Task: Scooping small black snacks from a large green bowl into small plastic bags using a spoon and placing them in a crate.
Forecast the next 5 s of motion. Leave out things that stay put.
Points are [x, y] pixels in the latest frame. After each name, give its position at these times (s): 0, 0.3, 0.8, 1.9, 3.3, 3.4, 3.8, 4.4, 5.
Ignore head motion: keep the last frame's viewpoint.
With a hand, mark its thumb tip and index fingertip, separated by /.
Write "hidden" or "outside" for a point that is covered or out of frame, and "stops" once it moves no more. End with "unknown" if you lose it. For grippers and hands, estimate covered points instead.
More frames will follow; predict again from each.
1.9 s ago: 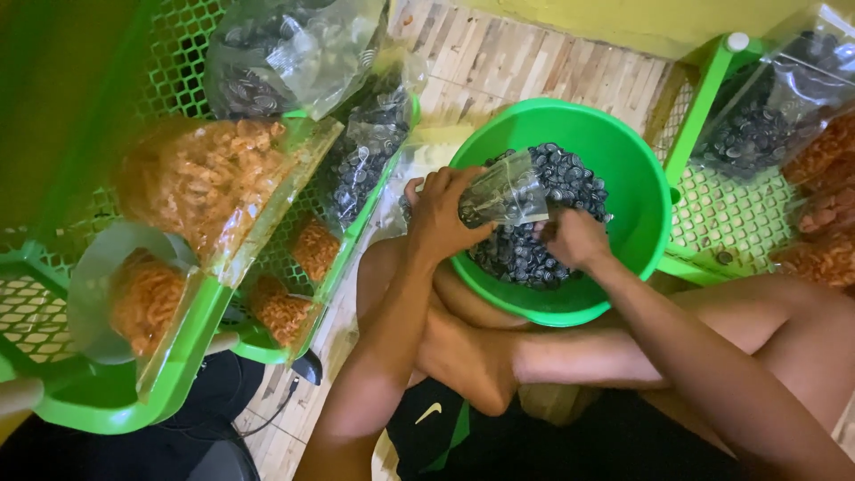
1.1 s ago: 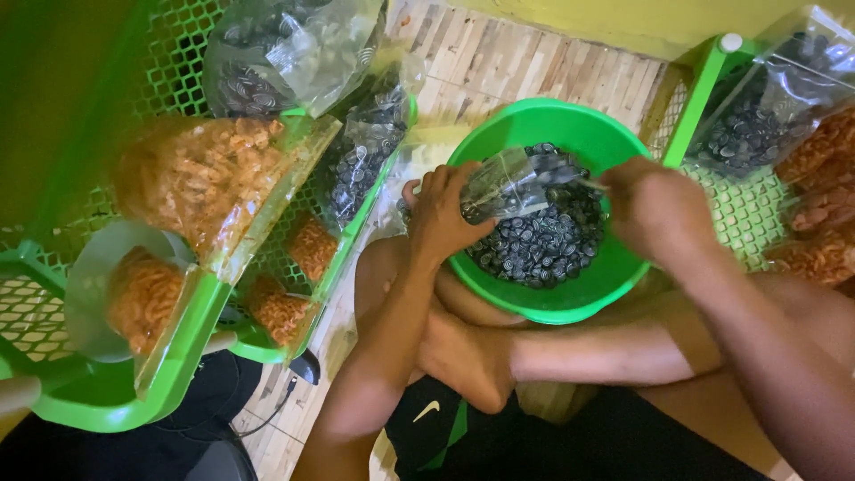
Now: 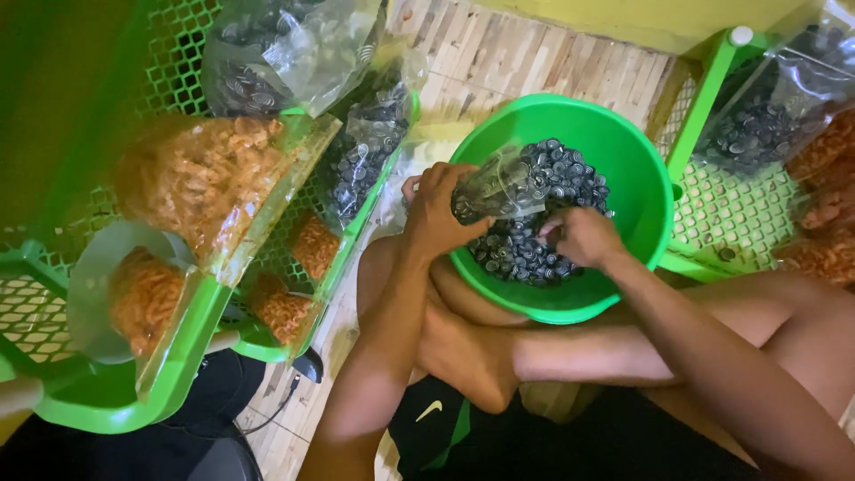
clear zip bag of black snacks: [497, 188] [498, 189] [515, 193] [509, 188] [528, 177] [521, 180] [501, 182] [493, 183] [534, 189]
metal spoon: [537, 237] [568, 222] [567, 195] hidden [600, 217] [593, 226] [538, 239] [603, 196] [585, 144]
left hand: [489, 223]/[477, 170] [490, 223]/[475, 172] [506, 226]/[493, 175] [502, 223]/[486, 159] [549, 210]/[493, 146] [545, 212]/[484, 148] [529, 204]/[461, 148] [531, 205]/[471, 161] [565, 224]/[519, 161]
right hand: [547, 241]/[543, 237] [594, 223]/[586, 216] [597, 202]/[591, 193] [539, 246]/[536, 244] [654, 216]/[655, 224] [633, 218]/[632, 230] [548, 238]/[539, 234] [655, 189]/[642, 193] [665, 127]/[650, 143]

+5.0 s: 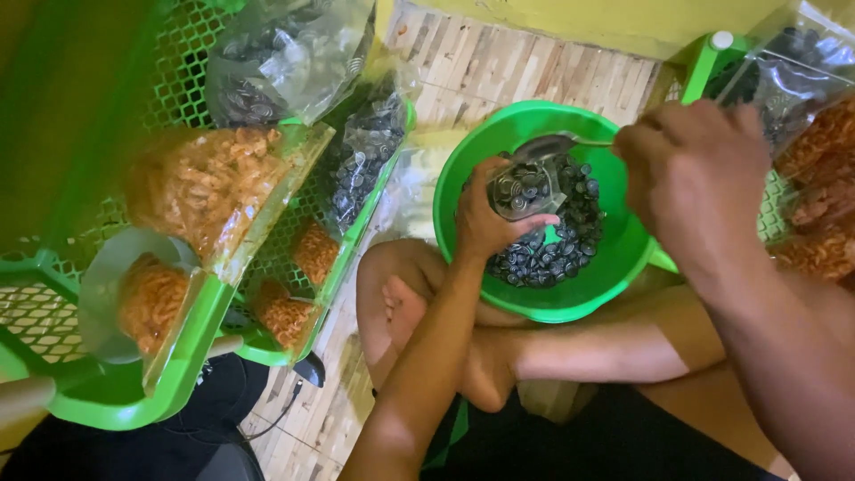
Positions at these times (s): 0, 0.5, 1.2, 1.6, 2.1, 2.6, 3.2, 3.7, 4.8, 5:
clear zip bag of black snacks: [522, 188] [506, 190] [487, 175] [519, 185] [541, 192] [531, 189] [512, 183] [525, 184] [532, 196] [529, 206]
metal spoon: [566, 143] [578, 226] [565, 240] [608, 192] [585, 142] [580, 227] [542, 253] [614, 212] [583, 218] [594, 227]
left hand: [553, 222]/[507, 162] [525, 212]/[481, 153] [518, 191]/[451, 143] [545, 213]/[494, 157] [552, 220]/[523, 162] [549, 219]/[518, 157] [542, 207]/[500, 153] [545, 212]/[508, 156] [548, 228]/[518, 171] [542, 224]/[514, 175]
right hand: [641, 124]/[628, 140] [606, 212]/[602, 221] [591, 242]/[584, 235] [655, 179]/[653, 189] [632, 149]/[645, 145] [612, 212]/[608, 220] [554, 256]/[548, 250] [651, 209]/[653, 209] [579, 228]/[577, 209] [539, 262]/[547, 201]

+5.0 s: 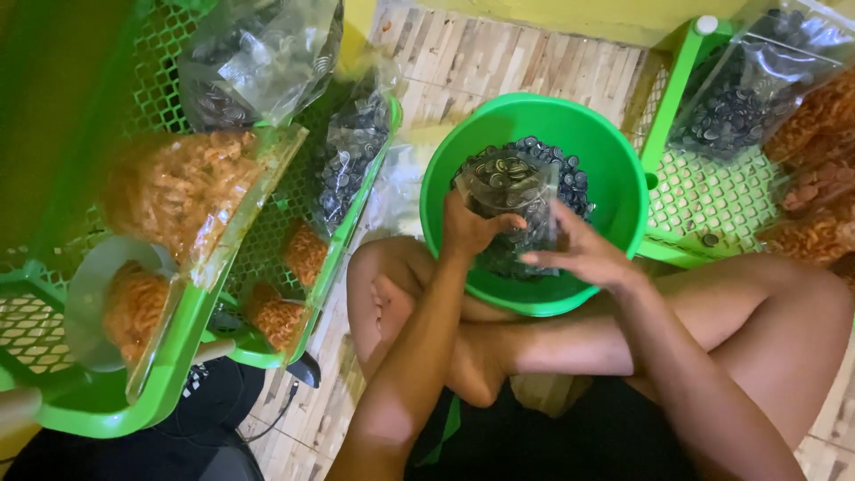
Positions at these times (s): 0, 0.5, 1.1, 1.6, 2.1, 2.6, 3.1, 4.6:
clear zip bag of black snacks: [513, 203] [521, 203] [511, 246] [520, 228] [527, 194] [532, 198] [533, 223] [532, 222]
metal spoon: [574, 218] [611, 258] stops
left hand: [526, 221]/[499, 172] [530, 240]/[520, 198] [534, 224]/[521, 230] [529, 222]/[518, 199] [531, 239]/[511, 194] [534, 232]/[511, 172] [524, 216]/[520, 186] [535, 232]/[523, 189]
right hand: [524, 259]/[532, 197] [519, 250]/[524, 207] [528, 230]/[529, 218] [533, 236]/[541, 194] [522, 247]/[533, 216] [532, 242]/[543, 200] [541, 224]/[547, 200] [545, 224]/[553, 185]

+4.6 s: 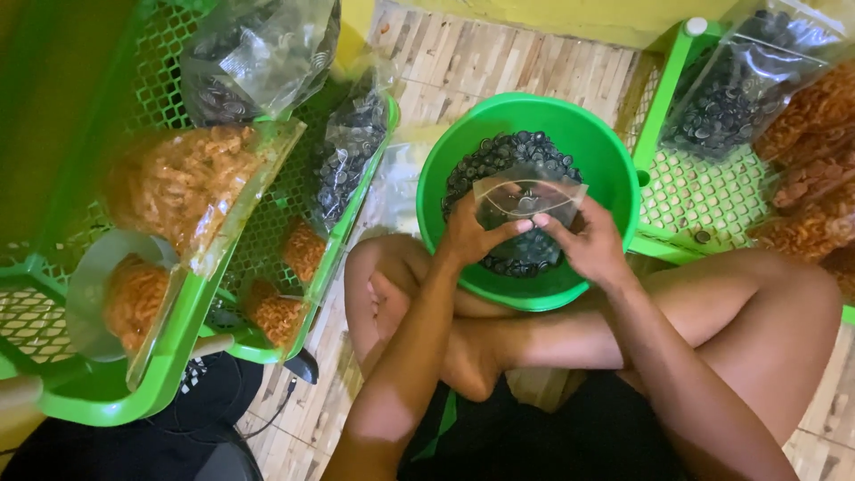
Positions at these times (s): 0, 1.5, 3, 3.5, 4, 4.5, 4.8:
clear zip bag of black snacks: [526, 218] [527, 230] [527, 227] [527, 224] [521, 232] [524, 234] [523, 239]
left hand: [529, 227]/[517, 186] [516, 210]/[514, 204] [500, 191]/[505, 197] [488, 193]/[491, 197] [508, 201]/[506, 201] [509, 204]/[514, 203] [521, 209]/[525, 209]
right hand: [539, 220]/[546, 182] [554, 215]/[558, 207] [554, 206]/[557, 204] [572, 205]/[575, 200] [534, 219]/[540, 210] [539, 215]/[545, 212] [535, 217]/[535, 213]

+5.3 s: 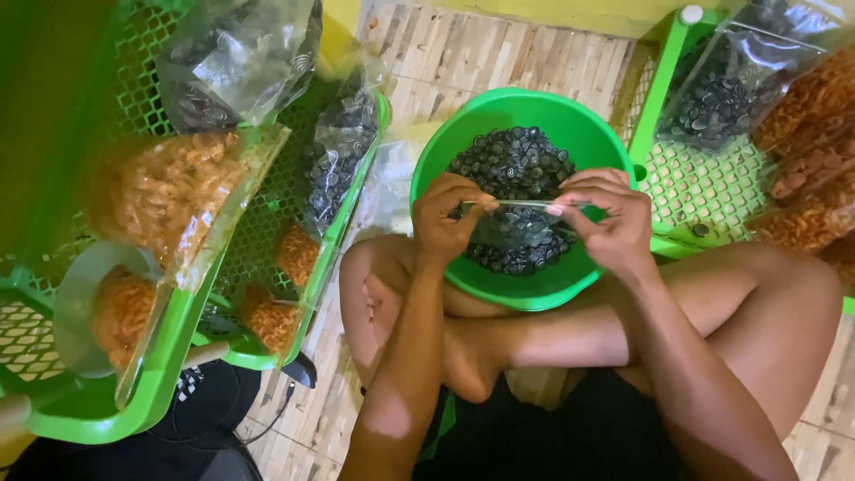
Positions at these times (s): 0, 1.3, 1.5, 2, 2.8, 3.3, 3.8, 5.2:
clear zip bag of black snacks: [518, 227] [522, 242] [518, 224] [571, 198] [642, 102] [641, 81] [641, 74] [732, 119]
large green bowl: [522, 200] [522, 200] [522, 200] [522, 200] [522, 200] [522, 200] [522, 200] [530, 177]
left hand: [489, 195]/[492, 196] [519, 220]/[511, 216] [492, 197]/[488, 207] [541, 240]/[534, 204] [602, 155]/[593, 129] [621, 117]/[594, 80] [593, 97]/[557, 44] [455, 150]/[458, 144]
right hand: [557, 205]/[556, 202] [523, 226]/[528, 218] [538, 210]/[540, 204] [651, 162]/[631, 162] [644, 143]/[673, 117] [629, 119]/[673, 82] [634, 112]/[691, 86] [593, 196]/[598, 208]

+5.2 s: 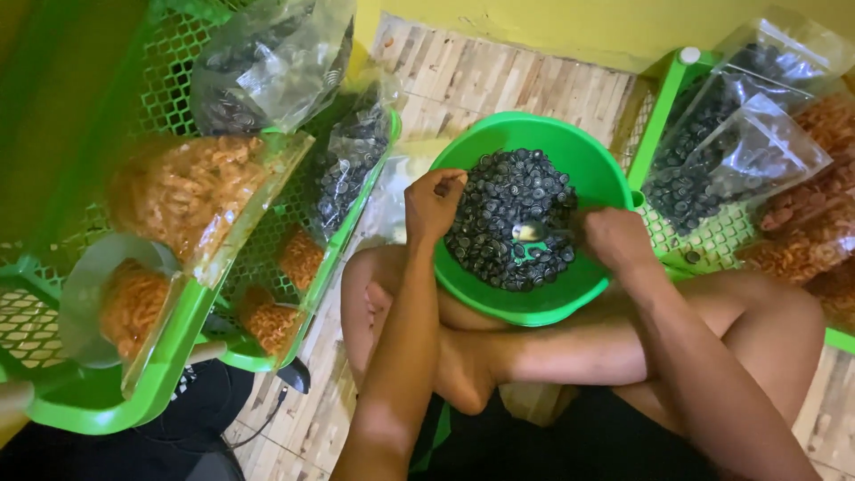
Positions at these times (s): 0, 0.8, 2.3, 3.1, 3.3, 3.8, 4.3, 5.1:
metal spoon: [537, 234] [555, 213] [552, 221] [562, 222] [562, 222] [562, 222] hidden hidden
large green bowl: [532, 219] [532, 217] [531, 215] [531, 218] [533, 203] [547, 194] stops
empty clear zip bag: hidden hidden hidden [404, 179] [404, 177] [451, 169] [518, 216] [549, 192]
left hand: [457, 177]/[460, 171] [465, 176]/[466, 171] [445, 171]/[447, 165] [392, 197]/[390, 194] [390, 198]/[391, 189] [425, 180]/[422, 161] [517, 205]/[509, 189] [558, 253]/[556, 252]
right hand: [592, 232]/[596, 244] [581, 227]/[582, 232] [586, 240]/[582, 237] [624, 206]/[643, 174] [629, 196]/[636, 161] [615, 184]/[641, 165] [568, 224]/[567, 216] [573, 233]/[585, 252]

